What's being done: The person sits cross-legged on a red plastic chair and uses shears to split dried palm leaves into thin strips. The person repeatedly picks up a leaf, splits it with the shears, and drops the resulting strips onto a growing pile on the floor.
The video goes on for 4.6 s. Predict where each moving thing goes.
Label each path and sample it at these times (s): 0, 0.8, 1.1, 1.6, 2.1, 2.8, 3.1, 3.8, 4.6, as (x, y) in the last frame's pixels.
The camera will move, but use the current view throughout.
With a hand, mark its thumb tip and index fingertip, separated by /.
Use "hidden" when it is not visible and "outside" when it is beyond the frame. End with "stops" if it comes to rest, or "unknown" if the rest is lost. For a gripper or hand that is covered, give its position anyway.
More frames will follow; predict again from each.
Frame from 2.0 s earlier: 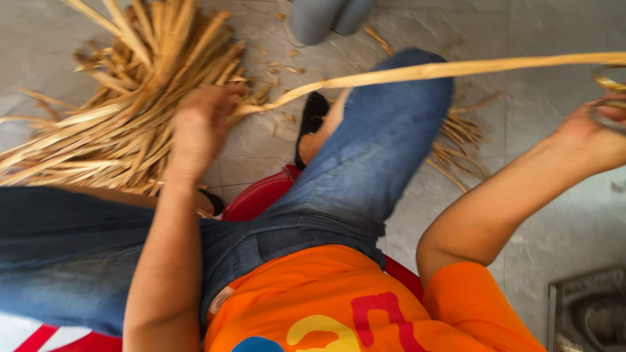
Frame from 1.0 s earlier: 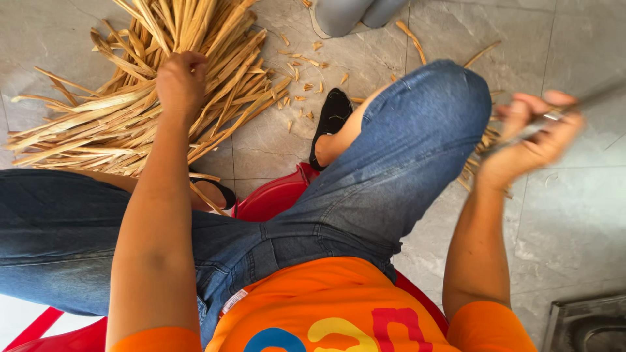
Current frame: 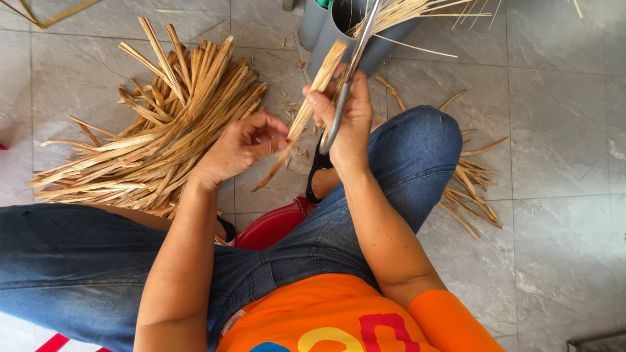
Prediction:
metal shears: (349, 73) (287, 118) (267, 129) (265, 132) (269, 125) (278, 122) (274, 123) (260, 140) (603, 202)
dried palm leaf strip: (305, 112) (244, 137) (247, 147) (251, 149) (259, 147) (236, 148) (240, 153) (240, 148) (596, 160)
left hand: (284, 142)/(284, 131) (239, 125)/(229, 112) (242, 129)/(231, 116) (244, 129)/(234, 118) (254, 131)/(247, 121) (238, 125)/(233, 118) (239, 125)/(228, 125) (218, 118)/(207, 114) (189, 113)/(184, 108)
right hand: (311, 96)/(328, 75) (260, 152)/(275, 105) (250, 170)/(261, 118) (249, 168)/(262, 122) (253, 158)/(262, 124) (261, 155)/(270, 118) (258, 155)/(266, 118) (251, 168)/(253, 135) (592, 179)/outside

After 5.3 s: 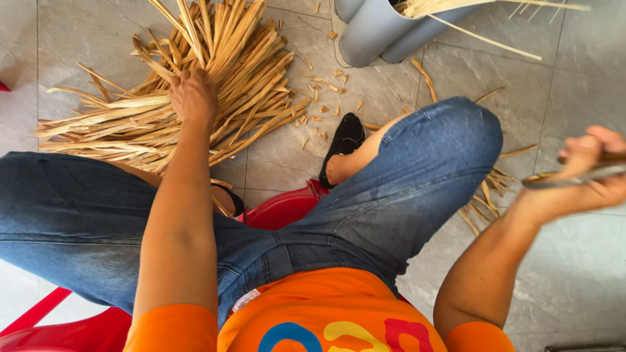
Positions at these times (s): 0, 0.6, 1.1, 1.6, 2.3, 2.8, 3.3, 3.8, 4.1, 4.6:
metal shears: (597, 171) (369, 68) (358, 74) (352, 73) (339, 78) (291, 102) (297, 110) (294, 109) (302, 107) (301, 108)
dried palm leaf strip: hidden hidden hidden (237, 72) (303, 89) (263, 121) (280, 134) (279, 134) (276, 141) (279, 146)
left hand: (213, 78)/(204, 70) (203, 87)/(200, 85) (230, 84)/(220, 74) (231, 78)/(230, 80) (281, 106)/(275, 94) (256, 95)/(240, 77) (281, 110)/(267, 88) (283, 109)/(268, 91) (276, 110)/(270, 91) (281, 114)/(280, 96)
right hand: (590, 142)/(601, 137) (338, 92)/(352, 68) (330, 92)/(340, 72) (325, 87)/(337, 70) (303, 108)/(318, 84) (271, 144)/(281, 105) (276, 142)/(292, 103) (275, 143)/(288, 111) (280, 138)/(291, 104) (280, 142)/(295, 100)

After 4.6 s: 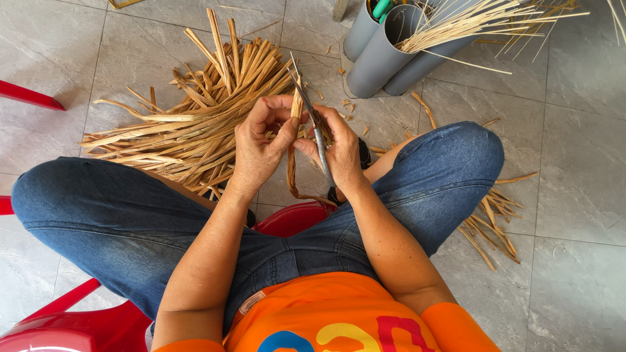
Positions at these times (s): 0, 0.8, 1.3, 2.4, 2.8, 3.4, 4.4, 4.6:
metal shears: (312, 115) (317, 114) (323, 107) (448, 161) (515, 174) (587, 188) (385, 80) (350, 87)
dried palm leaf strip: (291, 145) (292, 151) (282, 141) (444, 112) hidden hidden hidden hidden
dried palm leaf strip: hidden hidden hidden hidden hidden hidden (341, 108) (317, 117)
left hand: (295, 117)/(294, 102) (298, 124)/(300, 107) (278, 108)/(271, 88) (238, 126)/(233, 106) (201, 111)/(219, 110) (257, 116)/(257, 112) (319, 139)/(316, 131) (302, 114)/(298, 101)
right hand: (292, 144)/(307, 109) (298, 143)/(312, 112) (301, 133)/(311, 114) (419, 135)/(442, 117) unknown

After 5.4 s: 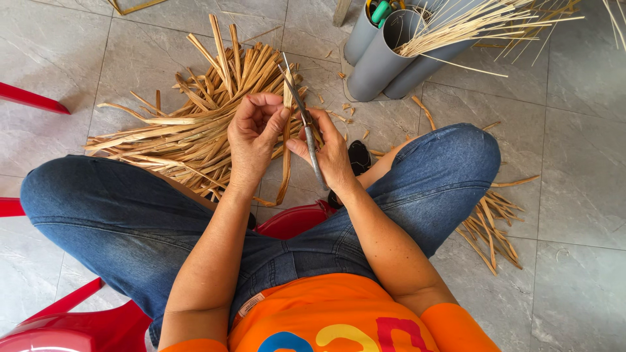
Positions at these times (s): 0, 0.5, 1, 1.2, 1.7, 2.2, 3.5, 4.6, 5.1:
metal shears: (304, 115) (302, 116) (305, 117) (306, 116) (313, 114) (301, 121) (307, 120) (437, 82) (531, 161)
dried palm leaf strip: (287, 142) (284, 145) (286, 143) (286, 144) (283, 146) (285, 147) (288, 151) (365, 100) (482, 148)
left hand: (285, 112)/(278, 100) (283, 111)/(276, 100) (283, 113)/(278, 100) (285, 114)/(282, 103) (282, 114)/(279, 103) (282, 115)/(279, 104) (290, 119)/(287, 109) (323, 133)/(323, 118) (292, 118)/(289, 103)
right hand: (286, 143)/(298, 117) (288, 142)/(297, 124) (288, 139)/(295, 120) (290, 139)/(297, 118) (295, 136)/(302, 121) (284, 148)/(296, 119) (290, 143)/(302, 119) (388, 91)/(410, 64) unknown

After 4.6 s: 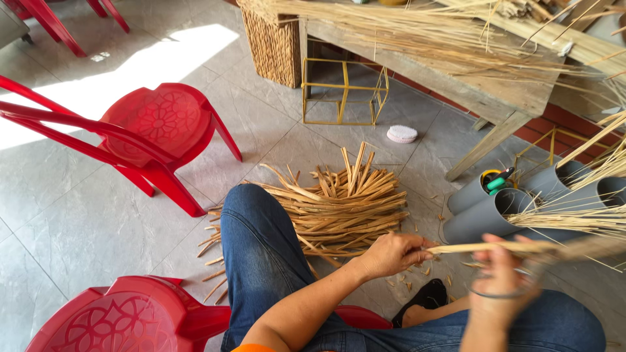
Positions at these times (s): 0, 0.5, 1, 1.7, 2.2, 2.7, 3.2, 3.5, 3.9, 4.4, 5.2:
metal shears: (543, 259) outside outside outside (465, 241) (469, 240) (427, 239) (425, 244) (417, 249) (431, 247) (412, 244)
dried palm leaf strip: (474, 247) (585, 342) outside hidden hidden hidden hidden hidden hidden hidden hidden
dried palm leaf strip: hidden hidden hidden hidden (377, 217) (430, 251) (402, 244) (397, 218) (403, 227) (385, 243) (408, 250)
left hand: (430, 257)/(432, 246) (406, 236)/(409, 225) (377, 222)/(378, 218) (357, 215)/(353, 213) (367, 225)/(365, 223) (406, 263)/(408, 258) (407, 233)/(407, 225) (397, 223)/(395, 218) (400, 232)/(398, 226) (401, 228)/(399, 222) (406, 234)/(403, 226)

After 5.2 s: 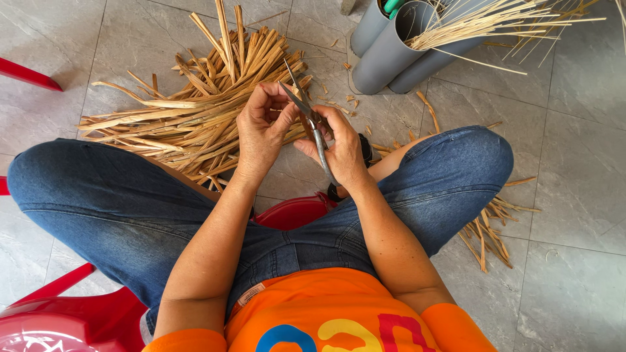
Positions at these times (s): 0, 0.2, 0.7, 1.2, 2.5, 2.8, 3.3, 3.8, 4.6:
metal shears: (310, 113) (313, 114) (312, 116) (313, 114) (499, 145) outside (516, 163) (543, 110) (393, 63)
dried palm leaf strip: (306, 124) (308, 126) (306, 128) (309, 126) (468, 129) (612, 181) hidden hidden hidden
left hand: (297, 104)/(290, 94) (294, 103)/(289, 95) (295, 105)/(292, 100) (300, 108)/(295, 97) (271, 99)/(269, 100) (263, 99)/(262, 102) (252, 86)/(249, 82) (263, 124)/(259, 114) (320, 125)/(321, 116)
right hand: (293, 145)/(309, 112) (293, 146)/(313, 109) (292, 145)/(311, 110) (297, 142)/(314, 113) (453, 128)/(483, 117) (610, 175)/outside (507, 164)/(517, 156) (508, 80)/(513, 81) (362, 80)/(382, 61)

